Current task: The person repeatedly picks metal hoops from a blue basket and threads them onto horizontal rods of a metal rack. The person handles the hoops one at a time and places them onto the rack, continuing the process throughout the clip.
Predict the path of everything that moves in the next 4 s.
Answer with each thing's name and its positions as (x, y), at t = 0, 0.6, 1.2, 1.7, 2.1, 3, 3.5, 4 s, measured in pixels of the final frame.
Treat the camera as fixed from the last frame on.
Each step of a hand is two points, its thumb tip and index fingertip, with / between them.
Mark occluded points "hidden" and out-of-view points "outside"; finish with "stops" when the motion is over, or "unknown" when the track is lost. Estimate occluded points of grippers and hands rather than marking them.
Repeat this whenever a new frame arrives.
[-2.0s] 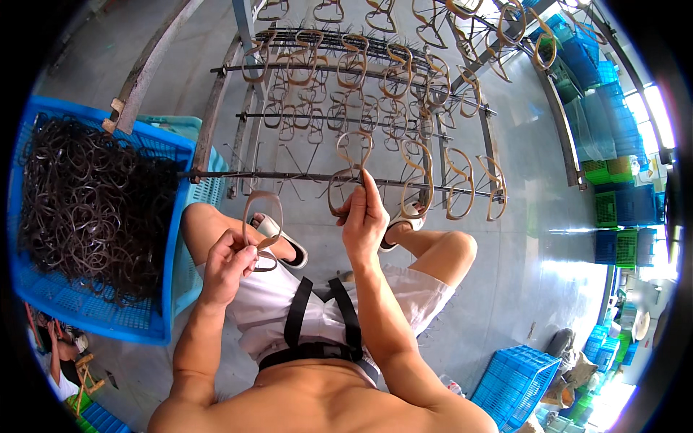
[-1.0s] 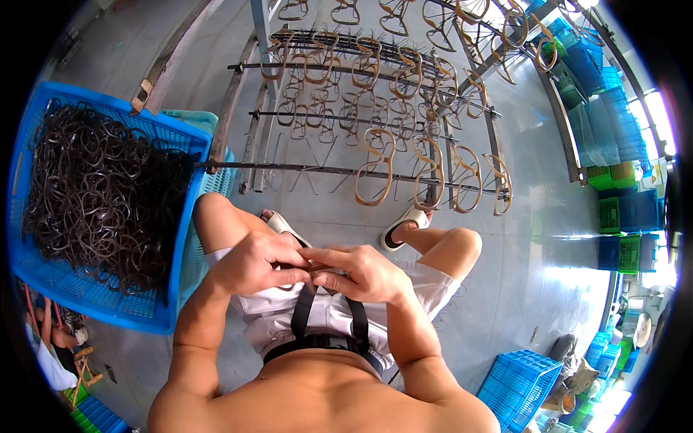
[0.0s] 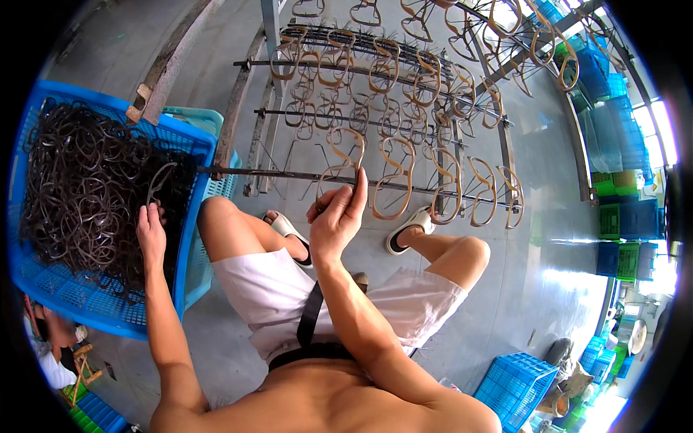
brown eyeglass-shaped hoop: (159, 189) (178, 204) (177, 203) (251, 296) (281, 221) (287, 165) (274, 167) (270, 167)
left hand: (151, 204)/(159, 207) (166, 216)/(174, 218) (162, 214)/(170, 215) (236, 307)/(239, 275) (272, 282)/(252, 233) (167, 250)/(159, 244) (165, 251)/(160, 242) (168, 251)/(163, 240)
right hand: (345, 188)/(357, 169) (342, 186)/(354, 168) (332, 187)/(346, 166) (276, 287)/(267, 248) (276, 255)/(270, 231) (292, 177)/(304, 161) (278, 184)/(294, 160) (271, 181)/(286, 156)

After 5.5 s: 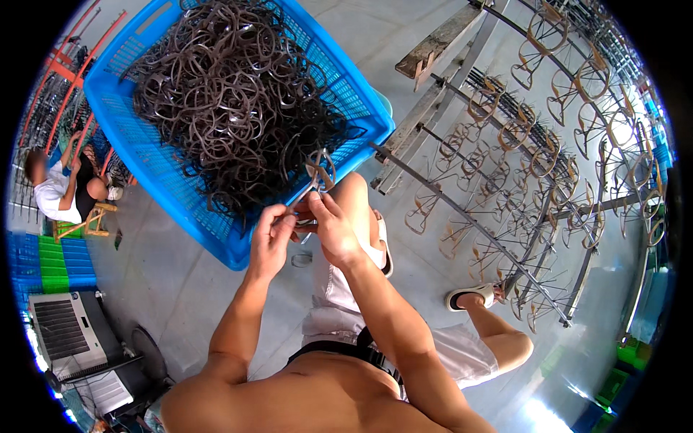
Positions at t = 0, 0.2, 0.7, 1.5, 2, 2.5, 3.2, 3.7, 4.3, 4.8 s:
brown eyeglass-shaped hoop: (314, 184) (323, 193) (344, 249) (492, 366) (564, 304) stops
brown eyeglass-shaped hoop: hidden hidden (321, 181) (475, 296) (461, 322) (454, 331) (451, 329) (454, 330) (450, 329) (450, 323)
left hand: (284, 217)/(286, 206) (295, 209)/(295, 175) (338, 212)/(336, 204) (477, 326)/(471, 327) (450, 343)/(454, 337) (449, 336)/(448, 333) (446, 333)/(445, 330) (449, 332)/(447, 329) (446, 331)/(443, 327) (444, 325)/(443, 324)
right hand: (317, 194)/(300, 201) (331, 207)/(317, 218) (354, 266)/(362, 263) (504, 359)/(502, 348) (564, 314)/(565, 304) (565, 322)/(565, 314) (567, 316)/(567, 306) stops

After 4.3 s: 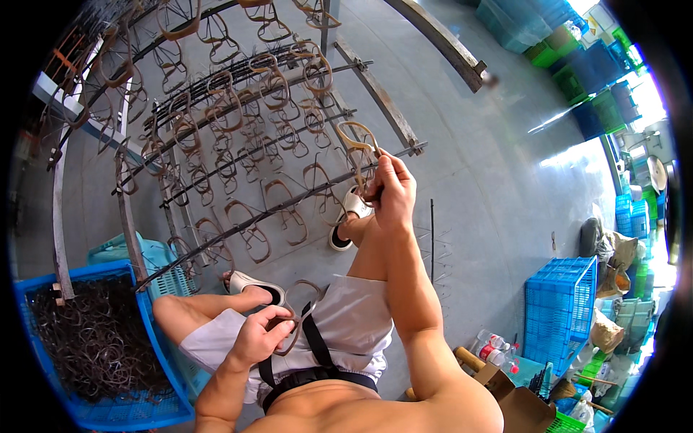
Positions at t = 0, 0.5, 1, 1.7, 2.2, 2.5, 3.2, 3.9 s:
brown eyeglass-shaped hoop: (297, 316) (288, 314) (291, 316) (279, 305) (330, 259) (332, 170) (319, 174) (317, 174)
left hand: (291, 324)/(292, 321) (283, 323)/(285, 321) (288, 324)/(290, 320) (284, 324)/(282, 315) (245, 292)/(248, 272) (125, 303)/(119, 302) (155, 334)/(149, 333) (142, 319)/(130, 317)
right hand: (385, 158)/(375, 152) (394, 157)/(383, 152) (374, 166)/(369, 158) (346, 230)/(353, 199) (333, 255)/(329, 233) (349, 178)/(348, 166) (354, 180)/(342, 170) (348, 180)/(339, 170)

